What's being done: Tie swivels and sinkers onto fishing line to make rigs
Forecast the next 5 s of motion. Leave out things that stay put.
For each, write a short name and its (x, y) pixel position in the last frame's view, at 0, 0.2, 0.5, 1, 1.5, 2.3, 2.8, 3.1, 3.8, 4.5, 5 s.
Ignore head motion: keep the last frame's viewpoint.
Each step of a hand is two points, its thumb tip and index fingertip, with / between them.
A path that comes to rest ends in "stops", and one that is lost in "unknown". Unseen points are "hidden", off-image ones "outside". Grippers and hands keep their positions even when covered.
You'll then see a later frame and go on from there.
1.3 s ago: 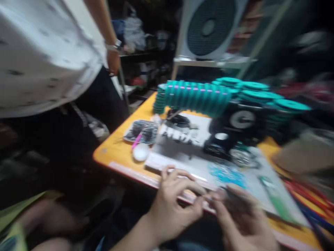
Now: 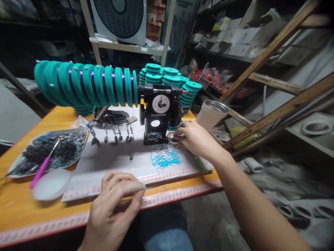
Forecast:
fishing line rig with gray sinker: (131, 156) (131, 155) (131, 156) (131, 155) (130, 155) (129, 156) (129, 156) (128, 157) (120, 164) (113, 162) (102, 164)
left hand: (136, 190)/(143, 192) (137, 191)/(142, 193) (139, 190)/(143, 192) (138, 190)/(142, 193) (136, 192)/(140, 195) (136, 191)/(139, 194) (138, 192)/(144, 187) (139, 193)/(144, 192) (113, 189)/(122, 190) (116, 179)/(122, 182) (106, 187)/(114, 187)
right hand: (179, 136)/(177, 139) (177, 137)/(174, 139) (177, 133)/(175, 134) (169, 182)/(169, 185) (158, 191)/(165, 177) (154, 191)/(160, 178) (150, 194)/(156, 179) (151, 201)/(157, 185) (157, 183)/(153, 177) (111, 233)/(102, 217) (123, 215)/(122, 192)

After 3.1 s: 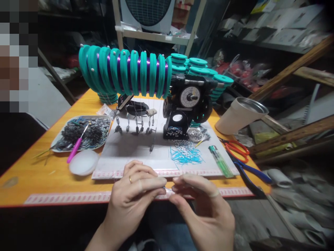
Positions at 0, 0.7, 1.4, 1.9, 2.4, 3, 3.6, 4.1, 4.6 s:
fishing line rig with gray sinker: (152, 148) (143, 154) (136, 151) (126, 152) (128, 150) (132, 151) stops
left hand: (161, 185)/(169, 186) (136, 176)/(145, 179) (139, 168)/(144, 171) (130, 174)/(135, 174) (129, 173)/(136, 176) (134, 175)/(142, 173) (135, 174)/(141, 175) (127, 174)/(135, 177) (131, 174)/(133, 180)
right hand: (173, 195)/(183, 181) (178, 178)/(176, 172) (135, 217)/(127, 200) (146, 203)/(145, 181) (165, 201)/(162, 178) (168, 211)/(165, 181) (175, 204)/(168, 181) (175, 206)/(168, 182) (176, 206)/(168, 183)

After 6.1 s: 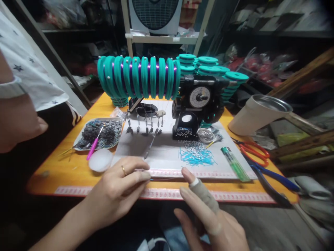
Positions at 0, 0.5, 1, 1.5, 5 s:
fishing line rig with gray sinker: (146, 155) (147, 163) (154, 174) (153, 169) (161, 176)
left hand: (143, 178)/(152, 180) (140, 194)/(150, 194) (144, 209)/(143, 208) (137, 210)/(137, 198) (162, 228)/(159, 233)
right hand: (182, 208)/(179, 187) (160, 204)/(153, 196) (154, 214)/(143, 215) (151, 211)/(141, 211) unknown

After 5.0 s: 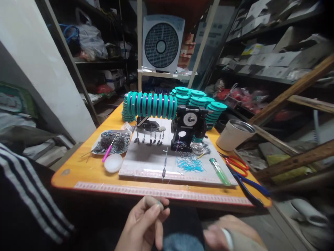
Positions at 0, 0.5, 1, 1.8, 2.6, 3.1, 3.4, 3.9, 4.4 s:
fishing line rig with gray sinker: (164, 172) (160, 169) (168, 171) hidden (161, 169) (158, 171) (164, 172) (173, 175) (168, 174)
thin purple thread: (177, 147) (175, 145) (180, 151) (175, 147) (173, 150) (175, 151) (179, 151) (178, 151) (180, 157)
left hand: (164, 205)/(162, 214) (158, 198)/(156, 201) (170, 198)/(164, 208) (146, 191)/(153, 193) (154, 195)/(152, 205) (148, 201)/(159, 197) (154, 200)/(166, 204) (170, 203)/(164, 214) (175, 206)/(174, 212)

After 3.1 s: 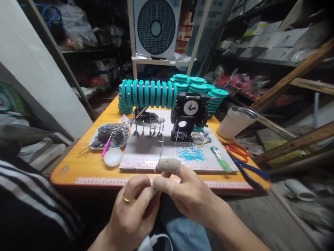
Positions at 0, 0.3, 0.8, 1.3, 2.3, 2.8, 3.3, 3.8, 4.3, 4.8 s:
fishing line rig with gray sinker: (159, 162) (165, 163) (175, 165) (170, 164) (188, 166) (187, 166) (176, 165) (165, 163) (169, 164) (171, 164)
thin purple thread: (176, 141) (180, 140) (179, 141) (181, 146) (191, 149) (191, 150) (182, 141) (176, 142) (178, 143) (179, 144)
left hand: (151, 192)/(162, 188) (156, 190)/(169, 194) (173, 192)/(168, 203) (178, 195)/(177, 200) (201, 201)/(200, 207) (183, 203)/(195, 208) (166, 204)/(177, 207) (161, 193)/(160, 205) (168, 196)/(163, 206) (165, 197)/(169, 206)
right hand: (163, 182)/(150, 184) (161, 167)/(150, 171) (174, 198)/(170, 199) (192, 209)/(189, 216) (230, 222)/(230, 241) outside (169, 167)/(175, 181) (181, 182)/(179, 188) (173, 203)/(168, 206) (185, 212)/(175, 214)

